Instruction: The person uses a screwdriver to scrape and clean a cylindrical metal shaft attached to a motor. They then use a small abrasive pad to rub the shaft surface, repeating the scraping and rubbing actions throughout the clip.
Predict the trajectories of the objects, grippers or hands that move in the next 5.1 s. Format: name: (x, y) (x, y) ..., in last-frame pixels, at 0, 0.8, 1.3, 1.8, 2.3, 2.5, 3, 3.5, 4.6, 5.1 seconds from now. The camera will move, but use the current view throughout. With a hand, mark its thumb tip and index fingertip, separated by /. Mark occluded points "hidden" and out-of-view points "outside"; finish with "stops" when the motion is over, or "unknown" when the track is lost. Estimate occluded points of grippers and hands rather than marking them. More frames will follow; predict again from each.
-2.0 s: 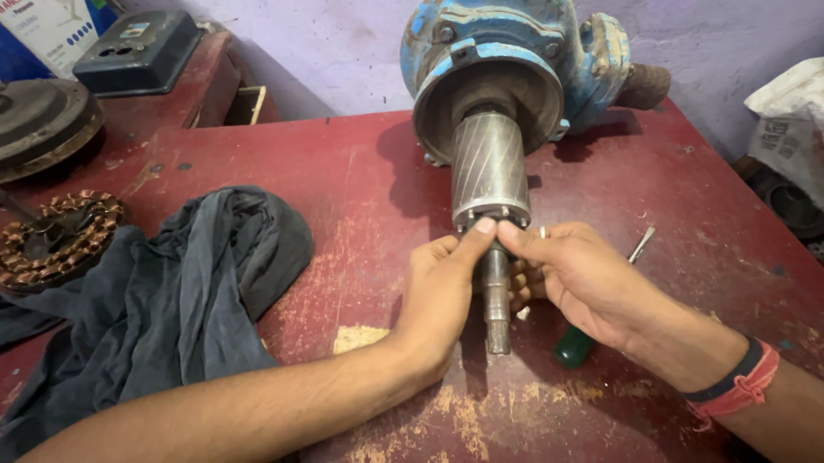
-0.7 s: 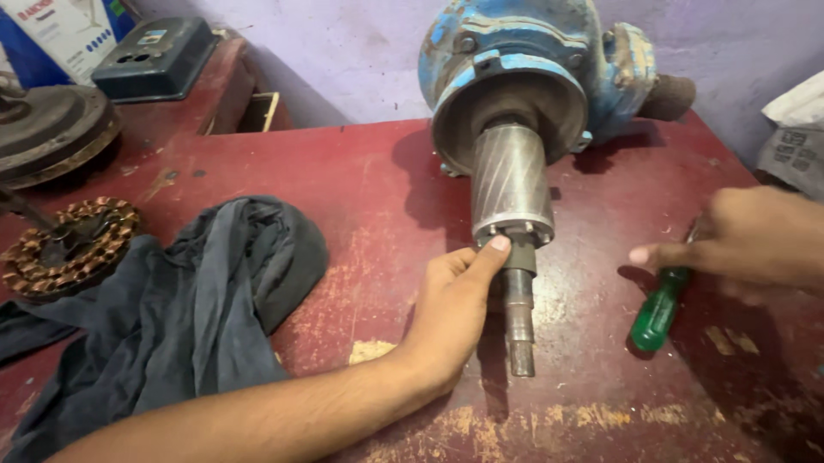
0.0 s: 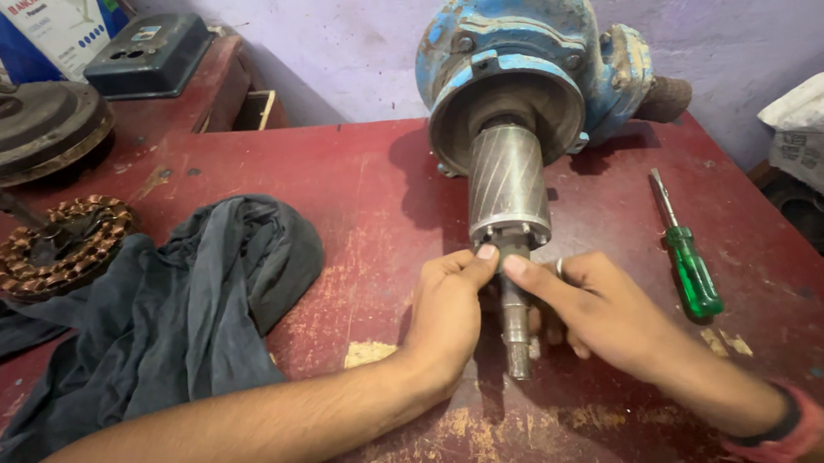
left hand: (488, 249)/(513, 283) (498, 247)/(519, 274) (496, 236)/(523, 274) (492, 247)/(517, 275) (504, 245)/(524, 279) (493, 238)/(519, 272) (498, 242)/(525, 273) (508, 251)/(510, 276) stops
right hand: (515, 264)/(532, 317) (525, 244)/(515, 276) (521, 243)/(521, 276) (518, 244)/(517, 281) (528, 246)/(521, 281) (516, 246)/(524, 286) (527, 247)/(524, 286) (529, 250)/(508, 279) stops

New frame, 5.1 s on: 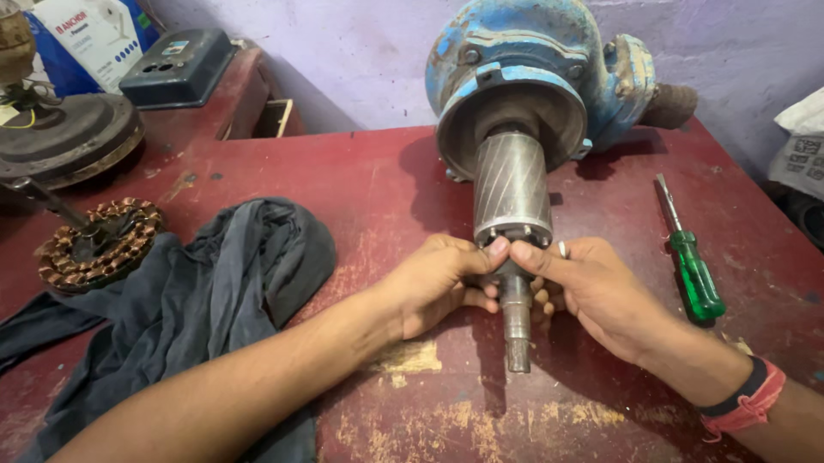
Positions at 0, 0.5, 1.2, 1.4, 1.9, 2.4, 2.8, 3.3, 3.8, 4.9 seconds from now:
left hand: (509, 241)/(506, 272) (508, 242)/(505, 272) (509, 252)/(512, 268) (510, 254)/(510, 273) (508, 252)/(512, 272) (508, 253)/(511, 271) (507, 253)/(509, 272) (509, 256)/(508, 274) (511, 268)/(515, 277) (508, 268)/(490, 288)
right hand: (527, 250)/(512, 279) (526, 246)/(521, 283) (526, 251)/(522, 284) (534, 254)/(522, 282) (532, 251)/(516, 286) (531, 246)/(522, 289) (531, 246)/(521, 287) (530, 242)/(525, 291) (526, 258)/(530, 300) (528, 262)/(527, 293)

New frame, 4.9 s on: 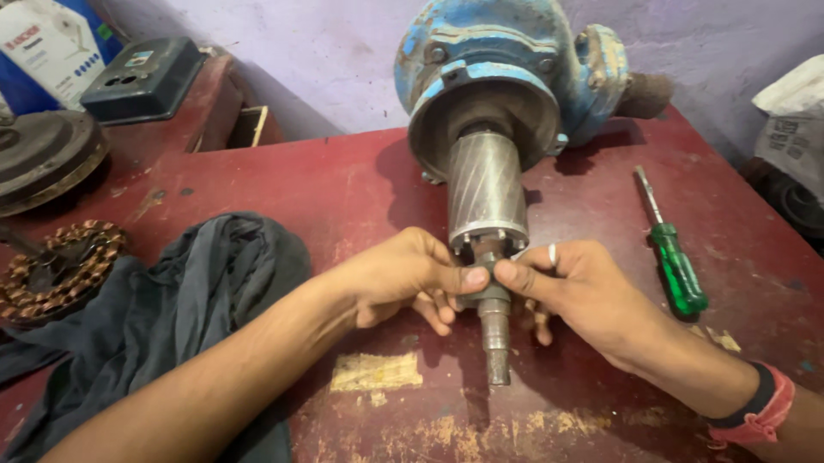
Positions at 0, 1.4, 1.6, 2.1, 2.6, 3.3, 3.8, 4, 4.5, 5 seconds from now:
small abrasive sandpaper strip: (488, 286) (475, 257) (473, 265) (492, 263) (486, 268) (492, 272) (490, 263) (493, 265) (488, 259) (491, 270)
left hand: (485, 277)/(468, 297) (499, 248)/(538, 294) (485, 259)/(530, 306) (476, 247)/(520, 284) (467, 255)/(511, 291) (470, 283)/(505, 290) (469, 276)/(507, 290) (468, 264)/(503, 302) stops
right hand: (505, 269)/(507, 300) (524, 254)/(523, 285) (525, 256)/(526, 289) (529, 252)/(529, 275) (533, 297)/(481, 252) (533, 312)/(467, 271) (532, 287)/(477, 267) (533, 294)/(482, 269) (526, 285)/(480, 266) (534, 277)/(493, 266)

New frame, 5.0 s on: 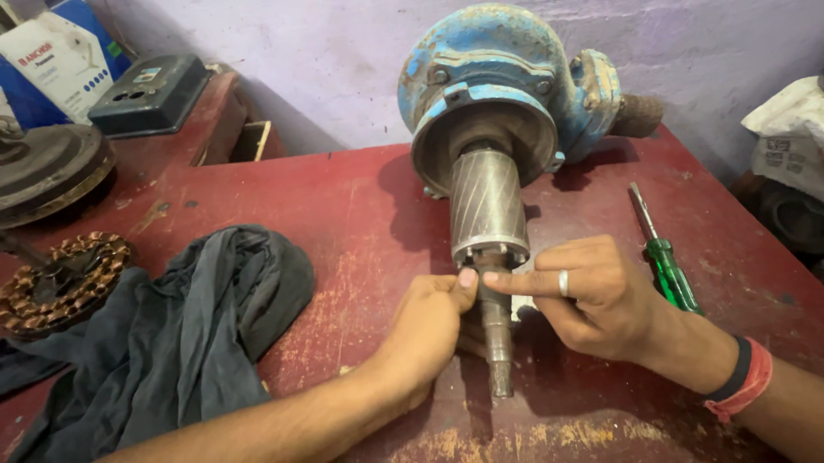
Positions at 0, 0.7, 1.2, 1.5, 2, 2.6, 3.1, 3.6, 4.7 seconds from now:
small abrasive sandpaper strip: (491, 283) (490, 282) (488, 283) (481, 271) (473, 271) (475, 268) (498, 274) (509, 291) (494, 280)
left hand: (472, 272)/(498, 312) (470, 270)/(504, 304) (471, 271)/(495, 308) (491, 256)/(511, 294) (502, 267)/(509, 291) (502, 268)/(509, 285) (482, 254)/(509, 276) (504, 271)/(502, 305) (482, 266)/(500, 301)
right hand: (532, 290)/(493, 279) (528, 278)/(541, 295) (514, 289)/(511, 314) (512, 279)/(521, 303) (520, 272)/(532, 289) (524, 268)/(529, 285) (524, 268)/(532, 283) (523, 276)/(528, 288) (509, 292)/(511, 317)

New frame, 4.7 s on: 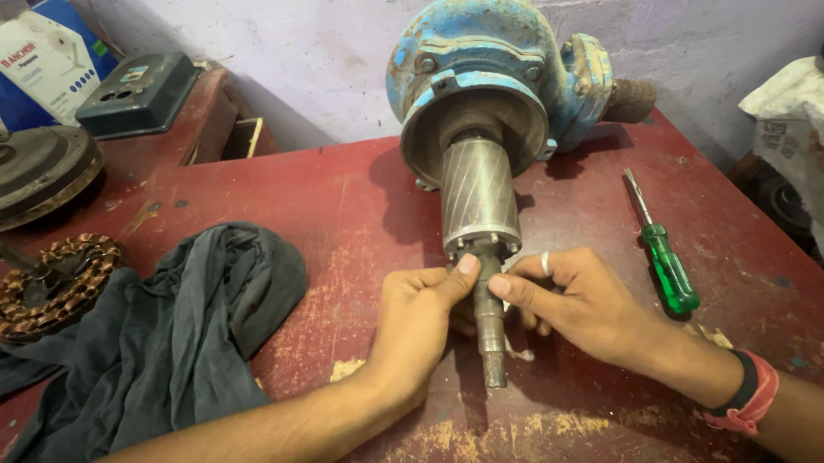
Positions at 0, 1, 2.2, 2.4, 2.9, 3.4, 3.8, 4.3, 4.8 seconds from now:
green-handled screwdriver: (658, 244) (658, 244) (658, 244) (658, 244) (658, 244) (655, 242) (647, 230) (589, 212) (716, 209)
small abrasive sandpaper strip: (485, 274) (468, 279) (481, 288) (484, 277) (484, 278) (539, 372) (573, 459) (392, 198) (381, 279)
left hand: (472, 260)/(492, 295) (488, 270)/(499, 313) (475, 272)/(492, 313) (465, 263)/(490, 302) (477, 266)/(490, 307) (560, 364)/(536, 401) (597, 447)/(576, 419) (404, 206)/(390, 202) (480, 300)/(460, 280)
right hand: (501, 285)/(504, 311) (499, 305)/(513, 328) (510, 276)/(508, 293) (503, 280)/(508, 312) (506, 276)/(508, 289) (620, 217)/(666, 208) (636, 197)/(625, 201) (597, 186)/(591, 171) (631, 175)/(604, 170)

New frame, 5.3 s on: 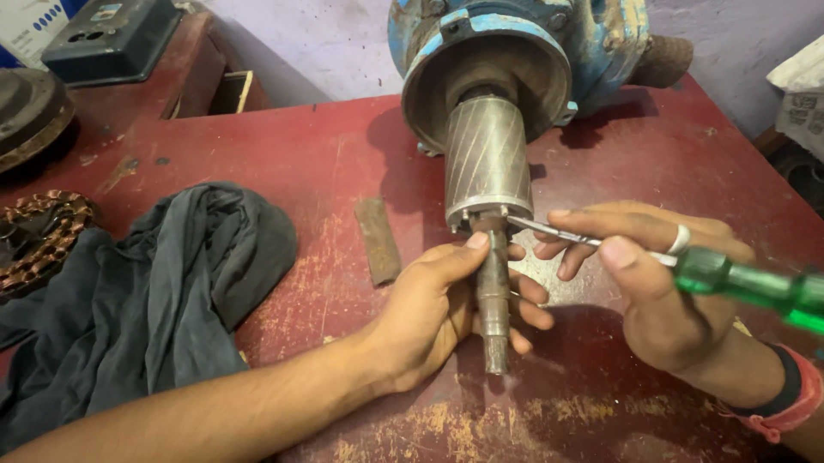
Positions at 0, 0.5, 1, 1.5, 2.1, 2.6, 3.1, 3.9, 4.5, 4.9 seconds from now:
green-handled screwdriver: (706, 271) (645, 334) (634, 319) (642, 299) (648, 326) (616, 344) (606, 348) (599, 365) (597, 362) (598, 352)
left hand: (473, 234)/(519, 256) (500, 245)/(509, 267) (500, 259)/(513, 263) (498, 269)/(508, 262) (487, 265)/(517, 274) (488, 265)/(515, 255) (490, 268)/(514, 258) (491, 265)/(513, 255) (492, 268)/(513, 255) (498, 267)/(513, 258)
right hand: (609, 238)/(561, 217) (552, 272)/(547, 255) (544, 266)/(534, 249) (541, 258)/(541, 244) (549, 271)/(542, 266) (530, 284)/(535, 261) (522, 279)/(532, 262) (518, 281)/(526, 267) stops

